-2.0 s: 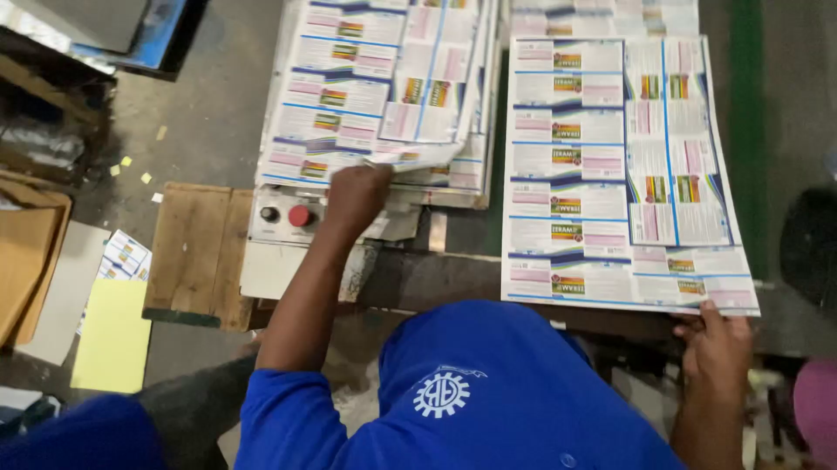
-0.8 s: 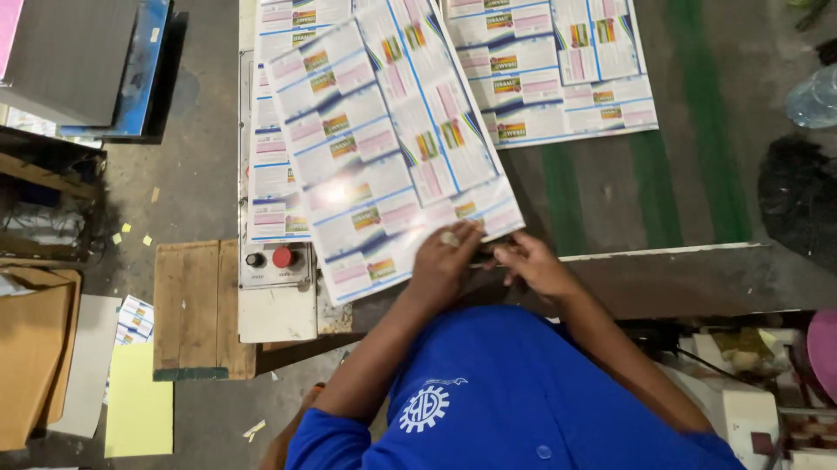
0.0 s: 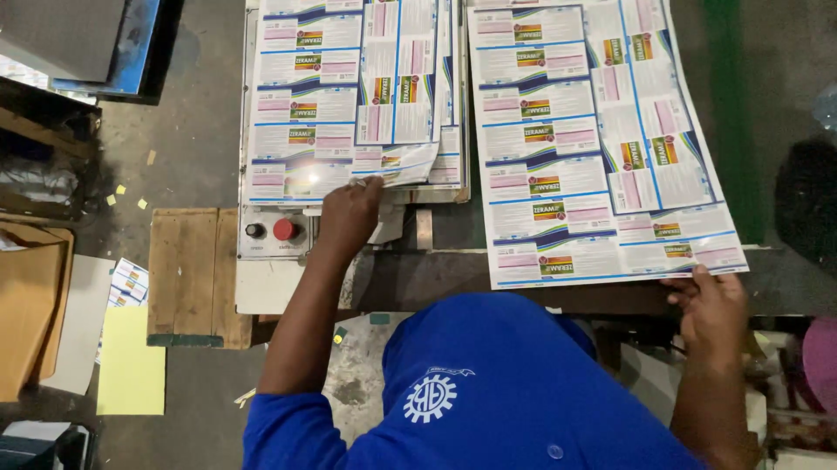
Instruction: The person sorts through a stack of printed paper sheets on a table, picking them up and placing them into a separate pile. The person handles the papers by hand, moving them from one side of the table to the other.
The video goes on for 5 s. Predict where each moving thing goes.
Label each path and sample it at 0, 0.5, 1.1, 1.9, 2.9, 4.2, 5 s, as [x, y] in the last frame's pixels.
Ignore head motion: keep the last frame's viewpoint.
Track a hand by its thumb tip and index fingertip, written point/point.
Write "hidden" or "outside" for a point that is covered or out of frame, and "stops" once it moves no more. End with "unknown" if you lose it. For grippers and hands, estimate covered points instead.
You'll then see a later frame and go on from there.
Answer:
printed label sheet: [595, 137] [595, 101] outside outside hidden hidden hidden
printed label sheet: [347, 85] [358, 92] [354, 76] [578, 137] [592, 39] [592, 39] hidden
printed label sheet: hidden hidden hidden [369, 97] [378, 75] [607, 135] outside
printed label sheet: hidden hidden hidden hidden hidden [364, 90] [389, 138]
left hand: [374, 196]/[378, 184] [379, 209]/[379, 204] [335, 165]/[338, 155] [411, 228]/[400, 186] [338, 175]/[340, 173] [394, 194]/[393, 191] [486, 244]/[492, 226]
right hand: [696, 267]/[693, 254] [664, 215]/[662, 205] [579, 217]/[576, 201] [676, 242]/[677, 232] [629, 200]/[637, 188] [672, 254]/[671, 245] [524, 247]/[513, 235]

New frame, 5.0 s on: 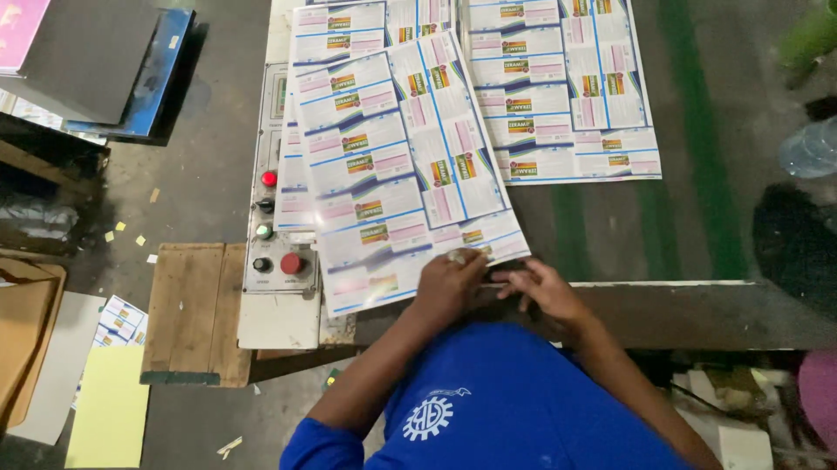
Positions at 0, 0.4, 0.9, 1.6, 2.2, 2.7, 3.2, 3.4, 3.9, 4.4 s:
printed label sheet: [399, 163] [453, 185] [574, 186] [564, 101] [564, 101] [564, 101] [564, 101] hidden hidden hidden
printed label sheet: [353, 26] [353, 26] [374, 113] [365, 111] [438, 166] [587, 177] [585, 169] [580, 135] [608, 74] [608, 74]
printed label sheet: hidden hidden hidden hidden [318, 87] [318, 87] [380, 116] [383, 120] [414, 146] [518, 159]
left hand: [479, 271]/[485, 253] [424, 232]/[424, 223] [381, 227]/[383, 202] [351, 190]/[349, 189] [486, 278]/[491, 256] [395, 228]/[393, 204] [393, 209]/[391, 210] [396, 215]/[394, 215] [465, 259]/[466, 247] [448, 263]/[440, 241]
right hand: [515, 276]/[505, 265] [594, 256]/[587, 254] [691, 297]/[687, 288] [632, 254]/[633, 243] [541, 256]/[533, 252] [670, 281]/[668, 269] [653, 285]/[651, 276] [630, 242]/[629, 236] [533, 266]/[527, 246] [613, 254]/[609, 245]

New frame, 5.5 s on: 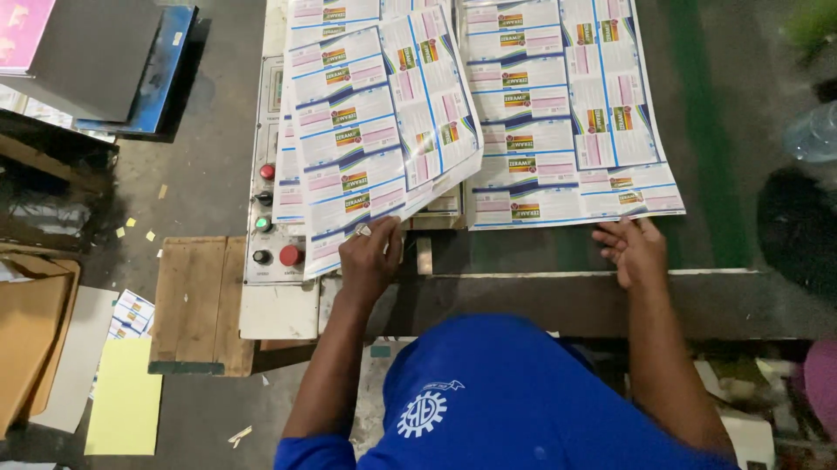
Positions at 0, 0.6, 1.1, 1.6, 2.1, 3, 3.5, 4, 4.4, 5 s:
printed label sheet: [565, 104] [602, 68] [602, 68] hidden hidden hidden hidden hidden hidden hidden
printed label sheet: [382, 133] [444, 150] [532, 172] [541, 159] [569, 34] [569, 34] [569, 34] hidden hidden hidden
printed label sheet: hidden [314, 130] [314, 130] [354, 108] [358, 110] [506, 150] [583, 164] [555, 75] stops
printed label sheet: hidden hidden hidden hidden hidden [357, 130] [375, 101] [371, 137] [437, 158] [575, 164]
left hand: [398, 230]/[396, 222] [461, 246]/[465, 231] [396, 211]/[391, 193] [382, 195]/[382, 195] [358, 192]/[359, 202] [453, 247]/[445, 219] [375, 209]/[374, 205] [391, 229]/[391, 222] [493, 274]/[492, 257] [397, 218]/[389, 189]
right hand: [623, 220]/[619, 212] [575, 241]/[572, 233] [681, 279]/[685, 267] [641, 274]/[642, 266] [621, 241]/[635, 227] [602, 246]/[601, 239] [653, 276]/[651, 267] [624, 219]/[622, 208] [522, 253]/[517, 245] [668, 265]/[669, 259]

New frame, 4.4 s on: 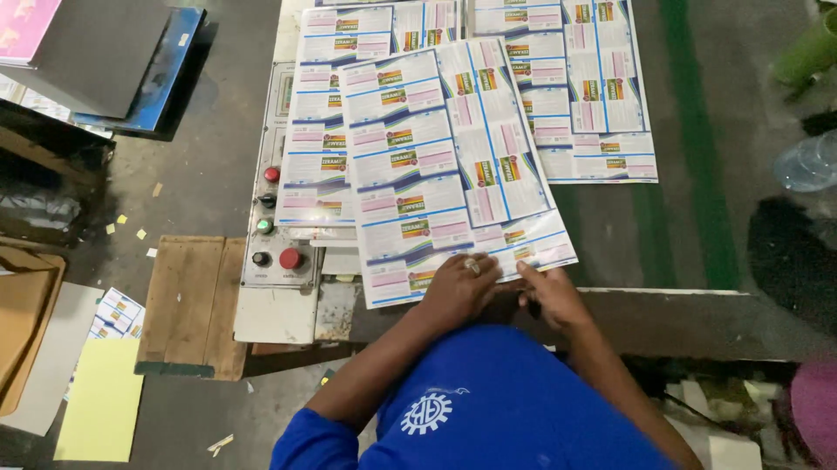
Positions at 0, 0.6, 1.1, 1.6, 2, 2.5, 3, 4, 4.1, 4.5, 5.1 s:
printed label sheet: [451, 167] [582, 182] [585, 175] [580, 100] [580, 100] [580, 100] [580, 100] hidden hidden hidden hidden
printed label sheet: [324, 111] [324, 111] [383, 107] [378, 111] [428, 157] [537, 166] [595, 185] [539, 66] stops
printed label sheet: hidden hidden hidden hidden [313, 115] [313, 115] [385, 111] [352, 114] [376, 132] [468, 154] [583, 170]
printed label sheet: hidden hidden hidden hidden hidden hidden hidden hidden hidden [341, 142] [380, 122]
left hand: [494, 285]/[494, 268] [400, 225]/[394, 196] [385, 190]/[382, 190] [364, 183]/[361, 184] [496, 277]/[495, 263] [410, 228]/[400, 193] [385, 207]/[393, 195] [380, 203]/[384, 193] [441, 233]/[448, 216] [457, 249]/[454, 227] [374, 222]/[376, 218]
right hand: [522, 266]/[516, 258] [661, 286]/[662, 281] [642, 294]/[640, 285] [612, 258]/[619, 244] [516, 262]/[509, 251] [627, 278]/[624, 273] [669, 311]/[666, 301] [559, 256]/[556, 240] [532, 257]/[527, 239] [563, 255]/[561, 248] [650, 288]/[650, 279]

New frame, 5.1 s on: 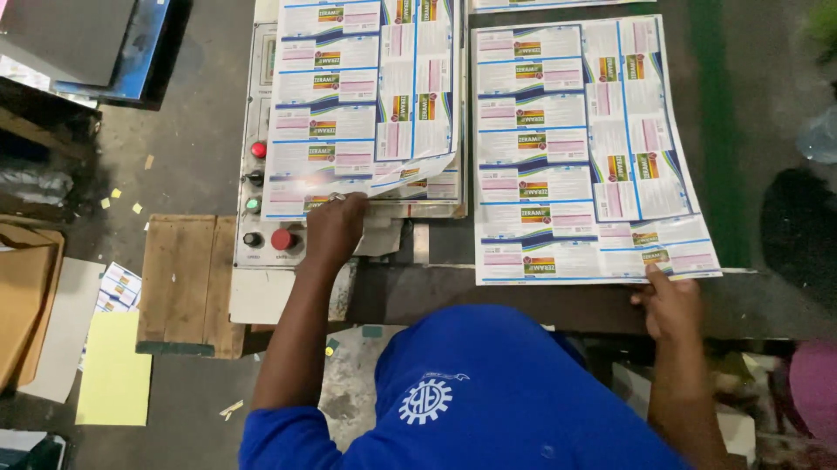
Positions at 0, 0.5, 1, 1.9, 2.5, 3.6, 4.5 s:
printed label sheet: [582, 150] [580, 63] [580, 63] [580, 63] hidden hidden hidden
printed label sheet: [364, 98] [375, 115] [439, 138] [579, 148] [567, 89] outside outside
printed label sheet: hidden hidden [296, 102] [362, 81] [359, 115] [513, 144] [534, 45]
printed label sheet: hidden hidden hidden hidden hidden [335, 91] [357, 85]
left hand: [363, 206]/[365, 201] [378, 223]/[379, 212] [476, 260]/[479, 242] [376, 186]/[378, 179] [383, 218]/[385, 211] [409, 219]/[403, 179] [373, 189]/[370, 183]
right hand: [650, 266]/[650, 256] [624, 198]/[628, 193] [537, 239]/[528, 236] [646, 268]/[642, 260] [632, 188]/[627, 183] [617, 246]/[612, 240] [625, 206]/[630, 194]

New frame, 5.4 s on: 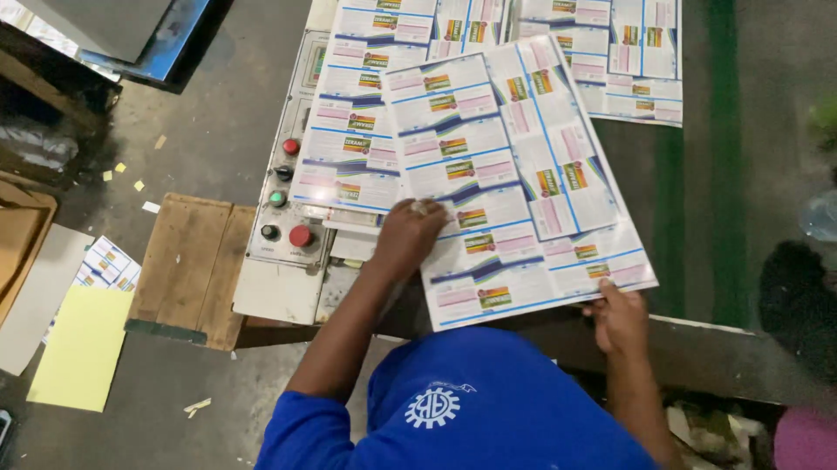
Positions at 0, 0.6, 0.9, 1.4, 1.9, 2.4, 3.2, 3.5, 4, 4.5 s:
printed label sheet: [510, 180] [609, 178] [613, 136] [645, 55] [645, 55] [645, 55] hidden hidden hidden hidden
printed label sheet: [360, 111] [407, 98] [405, 100] [433, 109] [512, 173] [607, 188] [620, 76] stops
printed label sheet: hidden hidden hidden hidden [362, 94] [407, 94] [413, 120] [454, 159] [567, 182] [618, 174]
printed label sheet: hidden hidden hidden hidden hidden hidden hidden hidden [415, 177] [408, 139]
left hand: [443, 227]/[445, 214] [405, 203]/[408, 199] [401, 204]/[398, 202] [452, 218]/[467, 207] [470, 253]/[476, 235] [410, 214]/[421, 202] [436, 209]/[441, 203] [503, 281]/[508, 260] [433, 224]/[408, 188] [366, 178]/[339, 153]
right hand: [602, 280]/[597, 274] [655, 292]/[654, 285] [648, 245]/[646, 240] [559, 262]/[556, 244] [590, 281]/[586, 274] [664, 306]/[665, 299] [568, 266]/[568, 249] [536, 260]/[522, 259] [664, 290]/[666, 281] [686, 292]/[687, 284]

